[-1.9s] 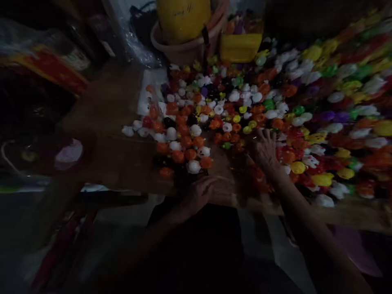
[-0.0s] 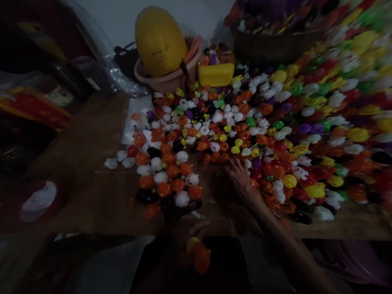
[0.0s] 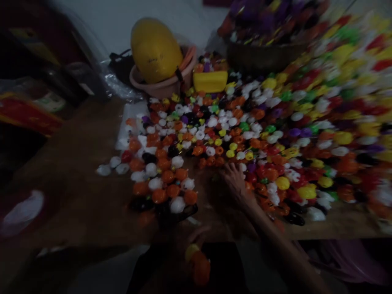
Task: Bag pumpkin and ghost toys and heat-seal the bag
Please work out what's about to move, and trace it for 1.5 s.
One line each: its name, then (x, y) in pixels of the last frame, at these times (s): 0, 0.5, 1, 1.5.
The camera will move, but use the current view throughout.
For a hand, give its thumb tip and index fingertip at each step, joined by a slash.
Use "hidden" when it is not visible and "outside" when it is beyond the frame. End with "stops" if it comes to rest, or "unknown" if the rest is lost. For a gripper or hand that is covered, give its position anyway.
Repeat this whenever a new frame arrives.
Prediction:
orange pumpkin toy: (199, 266) (220, 227) (214, 228) (207, 228)
white ghost toy: hidden hidden (272, 112) (235, 211)
left hand: (201, 231)/(202, 223) (225, 215)/(224, 205) unknown
right hand: (221, 178)/(214, 174) (278, 125)/(274, 124) (272, 113)/(274, 104) (242, 212)/(239, 204)

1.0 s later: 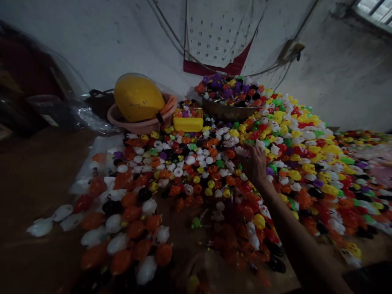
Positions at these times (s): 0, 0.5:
white ghost toy: (241, 153) (215, 268)
right hand: (241, 154)/(242, 145) (222, 269)/(219, 256)

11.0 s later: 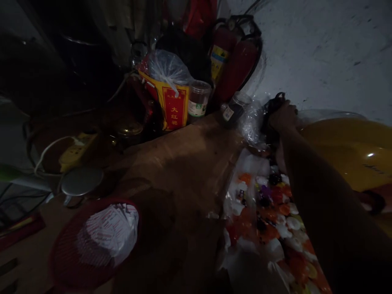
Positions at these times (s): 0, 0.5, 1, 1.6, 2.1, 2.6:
dark brown handbag with strap: (274, 117) (324, 85) (294, 144) (243, 203) (234, 196) (240, 213)
right hand: (276, 113)/(288, 106) (360, 79)/(364, 67) (312, 148)/(309, 112) (246, 238)/(230, 208) (248, 203)/(243, 192) (242, 186)/(252, 187)

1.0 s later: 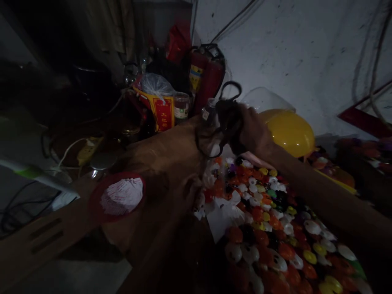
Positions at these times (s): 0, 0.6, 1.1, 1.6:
dark brown handbag with strap: (229, 123) (211, 165) (207, 165) (208, 170)
right hand: (241, 124)/(238, 105) (214, 186)/(204, 171) (217, 169)/(216, 164) (209, 154)/(214, 153)

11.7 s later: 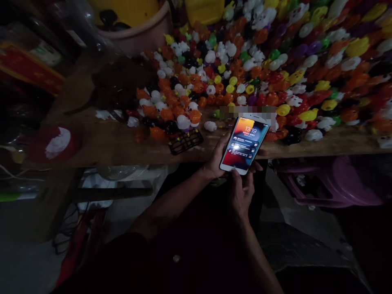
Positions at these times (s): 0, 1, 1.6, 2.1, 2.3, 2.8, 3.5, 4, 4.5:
white smartphone with black case: (244, 145) (240, 143) (238, 144) (239, 149) (242, 148) (246, 154) stops
left hand: (229, 135)/(251, 134) (226, 133)/(249, 132) (225, 134)/(254, 137) (227, 136)/(253, 139) (228, 138)/(256, 141) (232, 142)/(262, 149) (235, 145)/(256, 147) (235, 144)/(256, 147) (232, 143)/(261, 150)
right hand: (235, 168)/(240, 159) (234, 166)/(238, 158) (243, 180)/(273, 164) (238, 180)/(264, 164) (232, 181)/(250, 163) (249, 173)/(285, 157) (251, 169)/(286, 153) unknown

